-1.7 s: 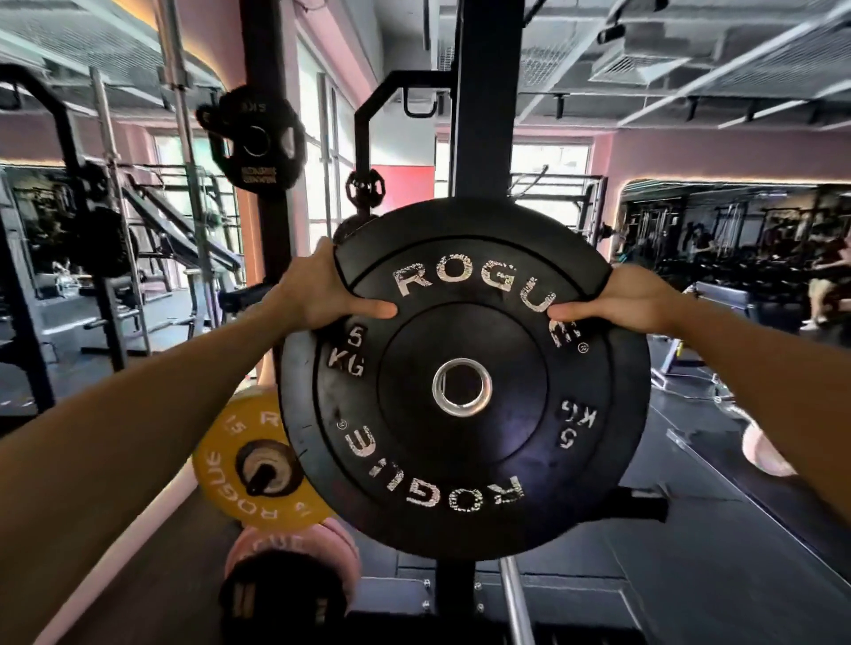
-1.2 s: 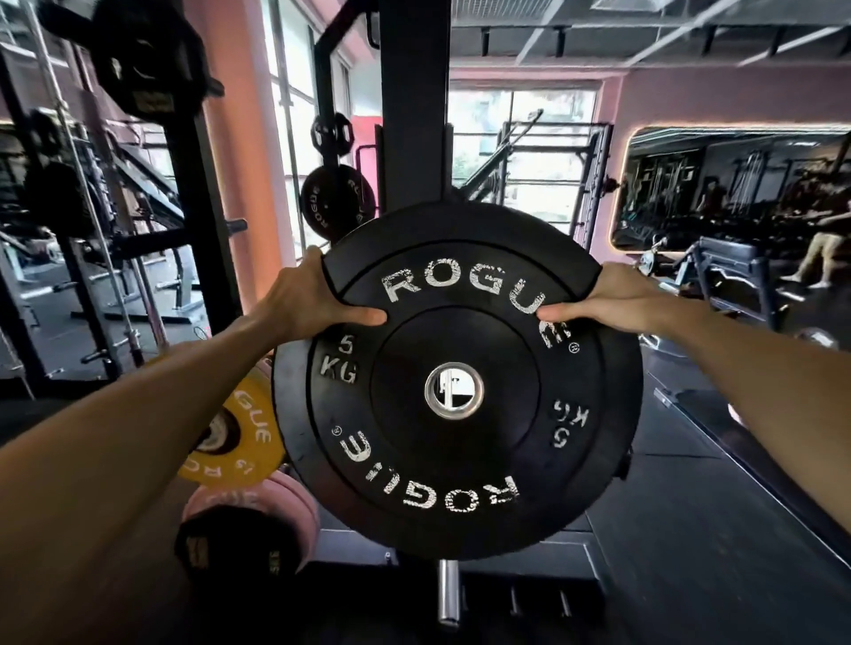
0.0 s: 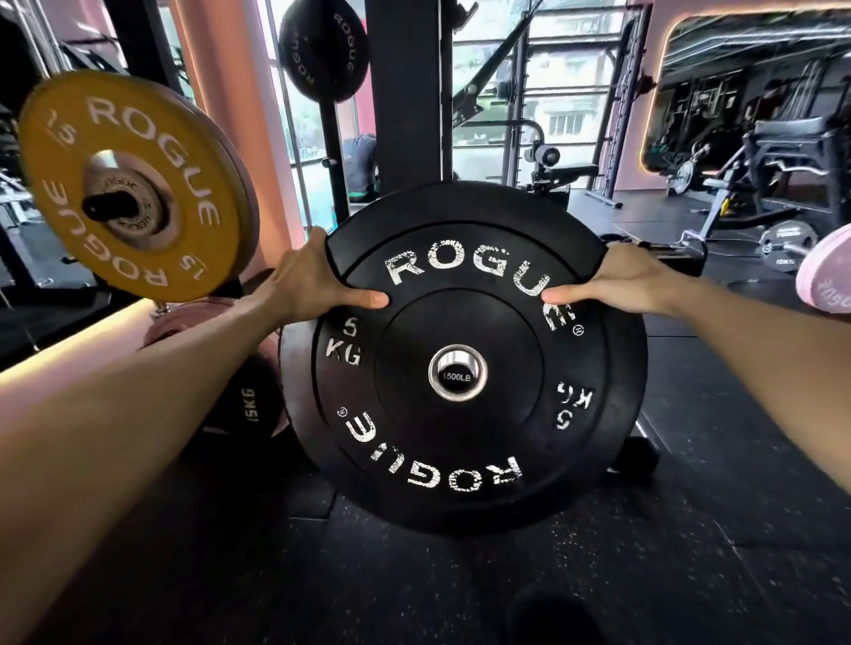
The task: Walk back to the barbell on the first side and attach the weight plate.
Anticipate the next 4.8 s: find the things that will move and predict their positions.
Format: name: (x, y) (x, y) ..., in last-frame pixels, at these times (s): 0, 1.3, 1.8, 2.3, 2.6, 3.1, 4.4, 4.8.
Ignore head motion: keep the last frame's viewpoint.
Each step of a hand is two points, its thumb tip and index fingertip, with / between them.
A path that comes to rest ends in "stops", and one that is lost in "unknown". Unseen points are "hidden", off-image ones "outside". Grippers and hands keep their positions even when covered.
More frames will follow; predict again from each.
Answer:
black Rogue 5 kg plate: (459, 371) (458, 303) (458, 272) (459, 264) stops
black barbell collar clamp: hidden (609, 240) (609, 240) (609, 240) (609, 240) (609, 240) (558, 274) (487, 285)
left hand: (390, 300)/(348, 247) (408, 264)/(370, 229) (420, 238)/(390, 206) (422, 232)/(391, 204) (438, 188)/(405, 170) (569, 173)/(565, 170) (536, 271)/(538, 269) (471, 249)/(471, 270)
right hand: (543, 302)/(552, 285) (517, 266)/(552, 235) (506, 240)/(536, 217) (508, 235)/(541, 212) (513, 195)/(551, 195) (622, 188)/(632, 196) (574, 274)/(580, 277) (521, 270)/(513, 294)

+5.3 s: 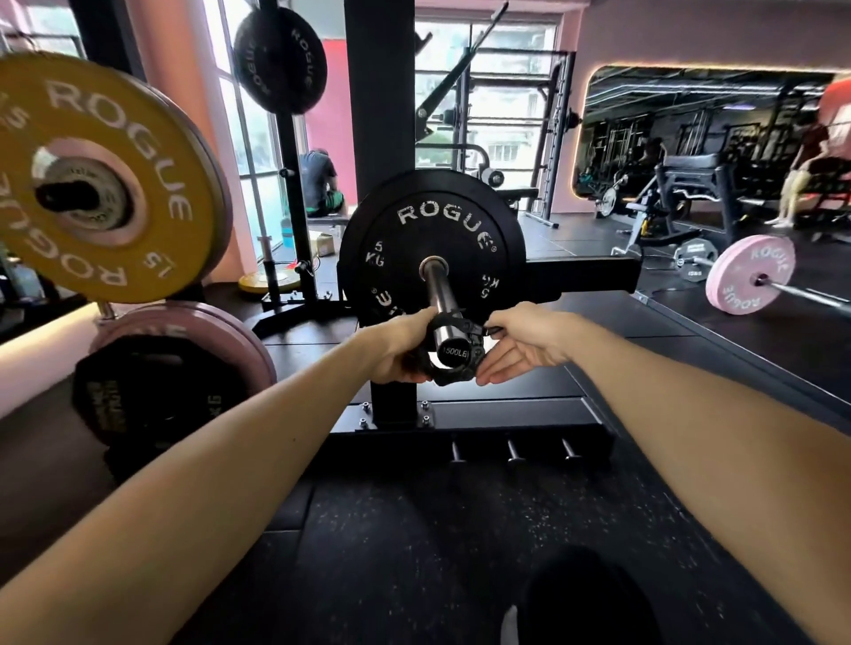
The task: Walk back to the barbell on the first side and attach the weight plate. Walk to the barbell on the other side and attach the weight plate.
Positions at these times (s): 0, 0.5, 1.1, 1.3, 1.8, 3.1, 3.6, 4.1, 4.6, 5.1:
black barbell collar clamp: (453, 348) (458, 349) (446, 301) (442, 285) (437, 268) stops
left hand: (439, 309)/(449, 342) (436, 313)/(423, 333) (425, 281)/(446, 310) (425, 270)/(443, 296) (411, 265)/(418, 279) (442, 233)/(427, 272) (434, 247)/(421, 262) (433, 260)/(426, 264) (444, 298)/(434, 294) (518, 368)/(471, 396)
right hand: (485, 329)/(488, 353) (489, 331)/(490, 347) (470, 292)/(465, 307) (465, 279)/(463, 291) (458, 266)/(457, 271) (456, 272)/(453, 280) (453, 283)/(450, 279) (459, 280)/(454, 275) (492, 311)/(486, 317) (622, 372)/(620, 401)

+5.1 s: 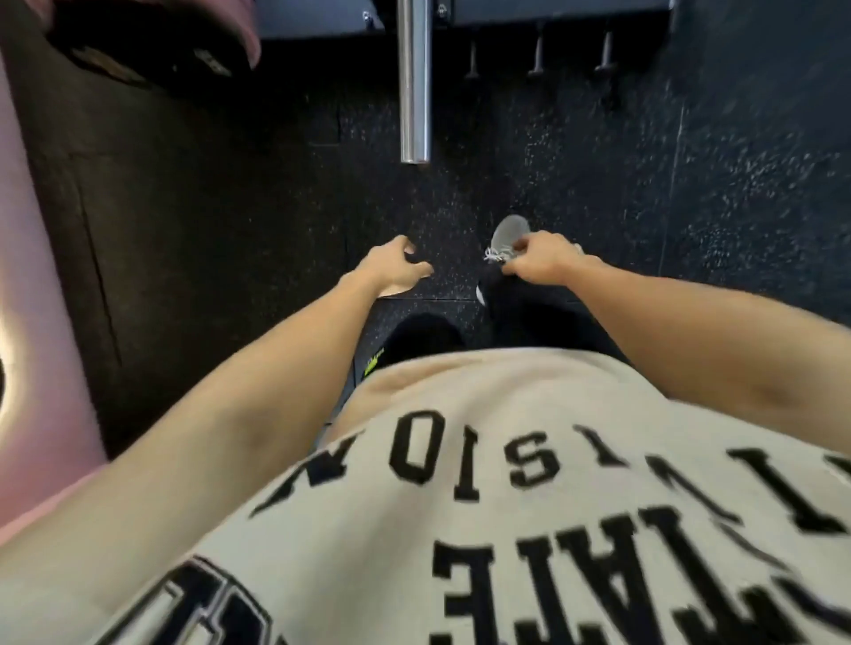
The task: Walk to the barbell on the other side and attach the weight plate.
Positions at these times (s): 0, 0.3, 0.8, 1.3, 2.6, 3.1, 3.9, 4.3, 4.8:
left hand: (432, 266)/(411, 254) (436, 262)/(419, 253) (543, 244)/(532, 220) (831, 221)/(810, 192) outside outside unknown
right hand: (504, 268)/(515, 255) (534, 261)/(546, 243) (649, 321)/(659, 310) outside outside outside unknown

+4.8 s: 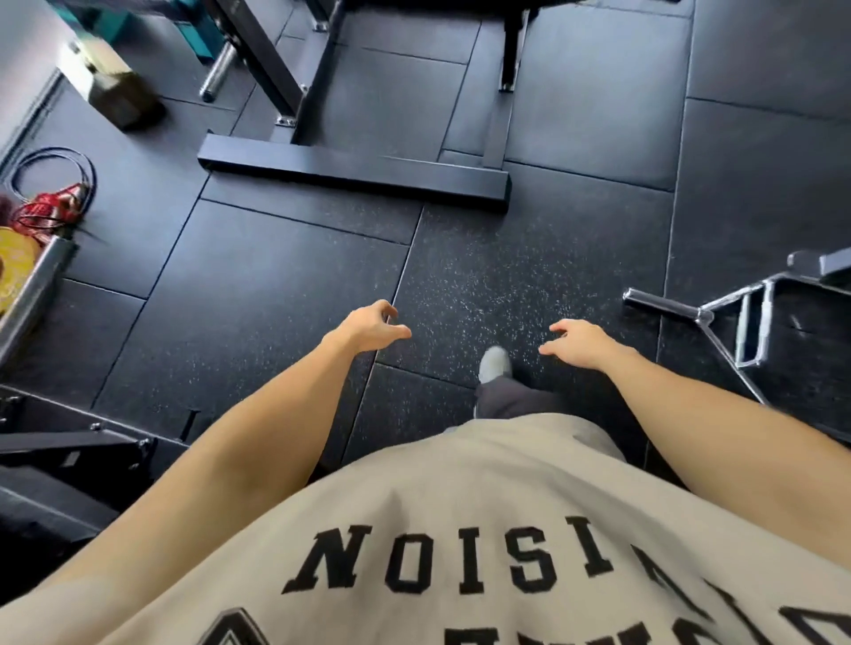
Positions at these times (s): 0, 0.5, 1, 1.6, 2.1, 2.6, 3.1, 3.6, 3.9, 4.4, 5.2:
left hand: (409, 322)/(393, 309) (355, 162)/(338, 168) (248, 127)/(236, 146) (89, 83)/(84, 106) outside outside outside outside outside outside unknown
right hand: (535, 340)/(545, 322) (455, 136)/(459, 134) (315, 76)/(321, 83) (154, 38)/(162, 43) (30, 31)/(42, 38) outside outside outside outside outside unknown

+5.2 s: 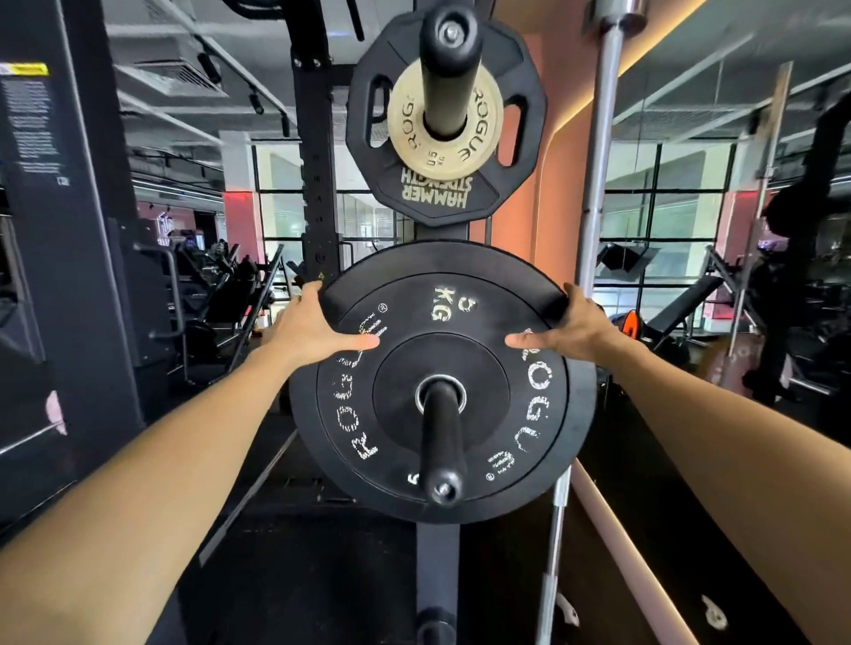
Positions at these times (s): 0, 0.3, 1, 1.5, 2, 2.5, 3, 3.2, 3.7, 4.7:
black Rogue 5 kg plate: (441, 391) (443, 392) (445, 470) (228, 574) outside outside outside outside outside outside
left hand: (383, 342)/(325, 291) (385, 336)/(336, 299) (361, 384)/(291, 316) outside unknown
right hand: (503, 340)/(555, 297) (502, 339)/(548, 302) (545, 403)/(609, 343) (353, 474)/(530, 343) unknown

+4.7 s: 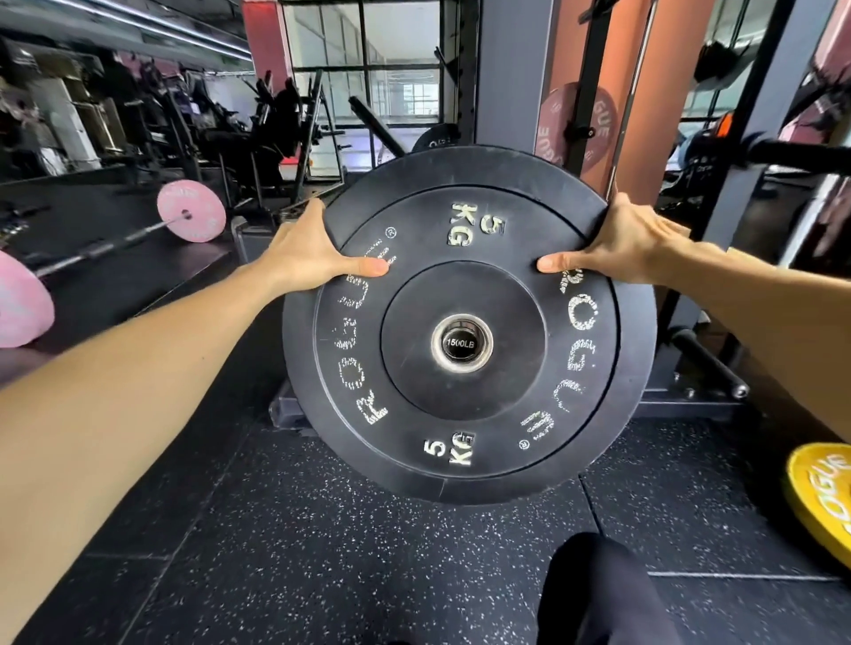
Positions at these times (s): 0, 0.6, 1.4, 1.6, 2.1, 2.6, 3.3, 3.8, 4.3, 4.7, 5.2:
black Rogue 5 kg plate: (461, 342) (462, 337) (459, 300) (457, 283) (456, 257) (456, 249) (464, 251) stops
black barbell collar clamp: (288, 220) (288, 220) (288, 220) (288, 220) (288, 220) (288, 220) (288, 220) (288, 220) (293, 223) (289, 232) (340, 232)
left hand: (391, 265)/(340, 229) (387, 277)/(342, 234) (403, 244)/(362, 204) (408, 229)/(371, 192) (415, 209)/(383, 183) (413, 202)/(382, 180) (284, 159)/(271, 152) (272, 191)/(270, 190) (285, 228)/(281, 222) (273, 234)/(271, 231) (316, 219)/(315, 224)
right hand: (536, 265)/(594, 223) (542, 277)/(599, 230) (521, 250)/(571, 210) (514, 235)/(557, 201) (499, 209)/(533, 181) (495, 203)/(528, 176) (359, 137)/(375, 116) (321, 188)/(326, 178) (313, 227)/(305, 225) (310, 223)/(309, 220) (362, 211)/(369, 223)

